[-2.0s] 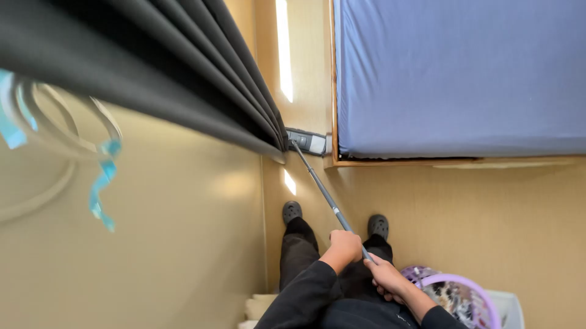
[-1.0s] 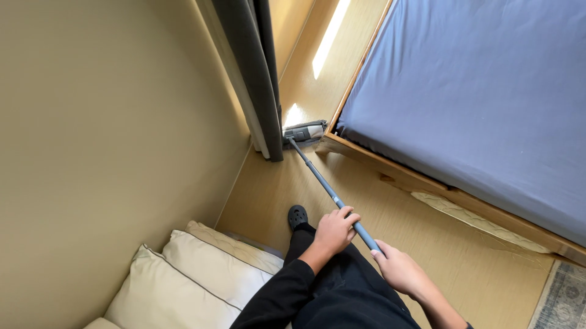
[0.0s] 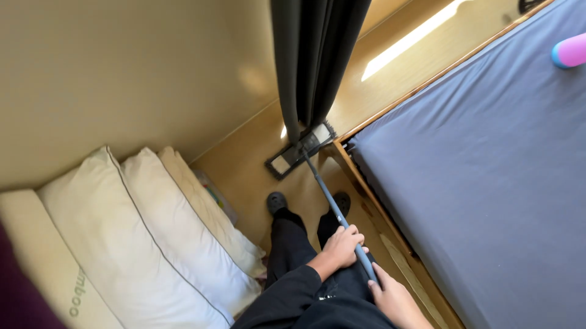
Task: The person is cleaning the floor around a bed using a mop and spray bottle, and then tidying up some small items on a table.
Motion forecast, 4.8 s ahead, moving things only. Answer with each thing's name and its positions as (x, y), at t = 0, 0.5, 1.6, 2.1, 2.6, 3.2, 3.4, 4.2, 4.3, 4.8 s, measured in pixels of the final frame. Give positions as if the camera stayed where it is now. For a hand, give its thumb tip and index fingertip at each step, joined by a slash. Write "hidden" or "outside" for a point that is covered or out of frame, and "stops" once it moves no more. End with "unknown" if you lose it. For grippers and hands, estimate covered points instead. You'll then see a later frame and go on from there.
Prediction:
grey flat mop: (317, 176) (305, 166) (353, 133) (422, 89) (419, 87) (359, 174) (345, 231) outside outside (301, 327)
pink spray bottle: (572, 51) (572, 51) (572, 51) (572, 51) (561, 51) (416, 256) (410, 281) (385, 320) (385, 318) outside
left hand: (366, 250)/(359, 246) (342, 238)/(346, 233) (381, 181)/(373, 179) (427, 101)/(417, 108) (419, 115)/(411, 118) (359, 237)/(350, 236) (355, 308)/(340, 312) outside outside outside
right hand: (370, 282)/(375, 263) (351, 264)/(355, 251) (410, 182)/(399, 178) outside outside (435, 240)/(428, 220) (406, 273)/(402, 256) (358, 318)/(361, 312) (359, 317)/(362, 313) (333, 328)/(337, 325)

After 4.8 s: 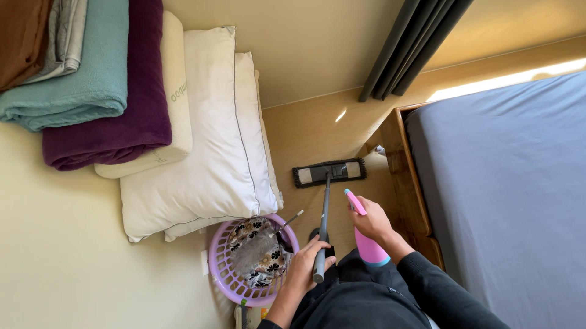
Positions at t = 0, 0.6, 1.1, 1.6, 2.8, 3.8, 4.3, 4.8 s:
grey flat mop: (327, 192) (323, 195) (338, 191) (361, 176) (329, 96) (333, 107) (325, 89) (337, 128)
pink spray bottle: (368, 238) (362, 245) (431, 214) (522, 208) (512, 205) stops
left hand: (335, 260)/(328, 247) (332, 260)/(324, 242) (316, 234)/(326, 237) (366, 243)/(362, 244) (340, 160)/(340, 149) (358, 169)/(356, 168) (340, 149)/(343, 147) (356, 196)/(362, 188)
right hand: (352, 208)/(355, 211) (347, 216)/(351, 218) (445, 199)/(458, 195) (533, 202)/(550, 202) (343, 156)/(347, 149) (354, 178)/(359, 172) (341, 149)/(344, 144) (362, 200)/(365, 195)

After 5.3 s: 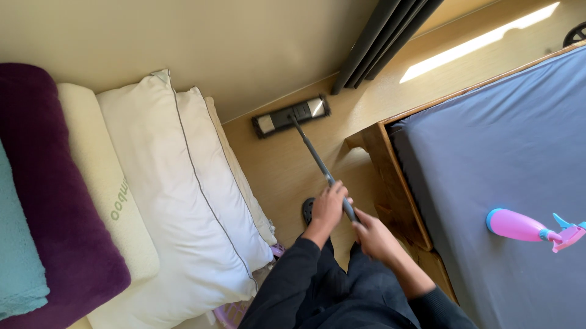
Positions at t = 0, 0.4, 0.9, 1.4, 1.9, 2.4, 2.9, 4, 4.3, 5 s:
grey flat mop: (306, 141) (314, 149) (315, 166) (289, 149) (306, 176) (284, 161) (344, 222) (355, 302) (348, 252) outside
left hand: (351, 198)/(345, 194) (348, 217)/(351, 206) (363, 233)/(358, 227) (333, 209)/(333, 198) (356, 237)/(355, 230) (326, 215)/(327, 205) (383, 277)/(385, 267) outside (390, 309)/(391, 294) outside
right hand: (353, 224)/(351, 206) (363, 235)/(361, 221) (370, 266)/(370, 246) (344, 224)/(342, 210) (368, 260)/(368, 239) (338, 229)/(337, 215) (406, 309)/(401, 289) outside outside/(393, 314) outside

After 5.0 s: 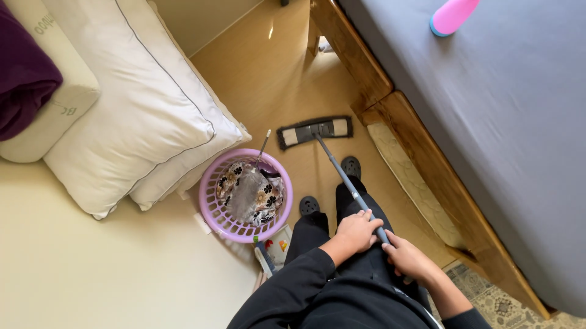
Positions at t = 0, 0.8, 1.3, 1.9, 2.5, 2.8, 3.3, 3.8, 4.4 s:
grey flat mop: (331, 157) (332, 111) (346, 122) (263, 48) (287, 66) (332, 116) (354, 175) (341, 246) (354, 247)
left hand: (375, 237)/(380, 222) (375, 185)/(376, 168) (412, 198)/(419, 184) (316, 117)/(317, 107) (348, 139)/(348, 121) (390, 191)/(395, 170) (406, 251)/(415, 232) (386, 314)/(394, 305) (407, 288)/(406, 282)
right hand: (384, 246)/(381, 229) (380, 182)/(373, 175) (424, 208)/(417, 202) (313, 114)/(315, 118) (351, 127)/(349, 132) (403, 182)/(400, 184) (424, 252)/(418, 254) (398, 324)/outside (425, 316)/(418, 318)

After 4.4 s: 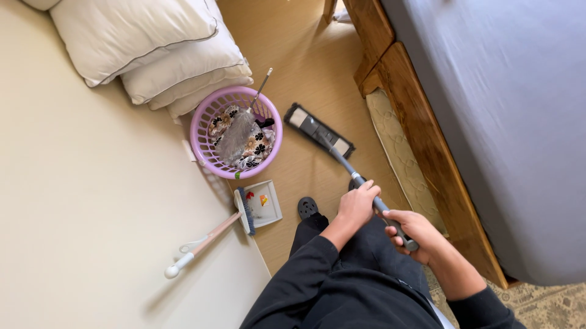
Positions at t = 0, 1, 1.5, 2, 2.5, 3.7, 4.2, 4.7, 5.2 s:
grey flat mop: (332, 150) (353, 151) (350, 154) (312, 198) (346, 202) (330, 257) (305, 296) outside outside
left hand: (376, 202)/(376, 195) (398, 190)/(397, 181) (372, 200)/(371, 199) (339, 242)/(338, 239) (366, 239)/(367, 239) (364, 264)/(358, 263) (344, 302)/(344, 299) outside outside
right hand: (388, 211)/(381, 217) (415, 190)/(416, 195) (375, 208)/(375, 214) (339, 256)/(343, 261) (374, 258)/(375, 264) (381, 320)/(379, 318) outside outside outside

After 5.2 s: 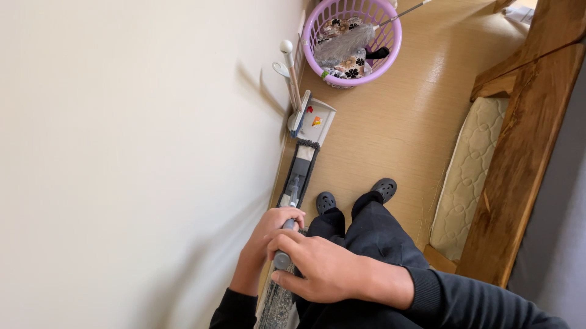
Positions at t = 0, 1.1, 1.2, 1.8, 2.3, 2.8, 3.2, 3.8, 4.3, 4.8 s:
grey flat mop: (295, 191) (264, 171) (267, 165) (259, 126) (265, 148) (270, 185) (255, 205) (262, 201) (269, 197) (265, 195)
left hand: (299, 224)/(298, 224) (249, 169)/(253, 190) (260, 154)/(246, 179) (250, 137)/(255, 133) (272, 151)/(270, 155) (278, 163)/(271, 163) (253, 179)/(251, 178) (244, 188)/(245, 196) (275, 189)/(276, 201) (253, 196)/(255, 198)
right hand: (279, 282)/(273, 256) (381, 182)/(382, 174) (375, 168)/(377, 156) (238, 126)/(238, 108) (242, 137)/(232, 125) (236, 185)/(241, 169) (217, 208)/(224, 192) (331, 176)/(337, 172) (359, 124)/(364, 114) (302, 124)/(307, 114)

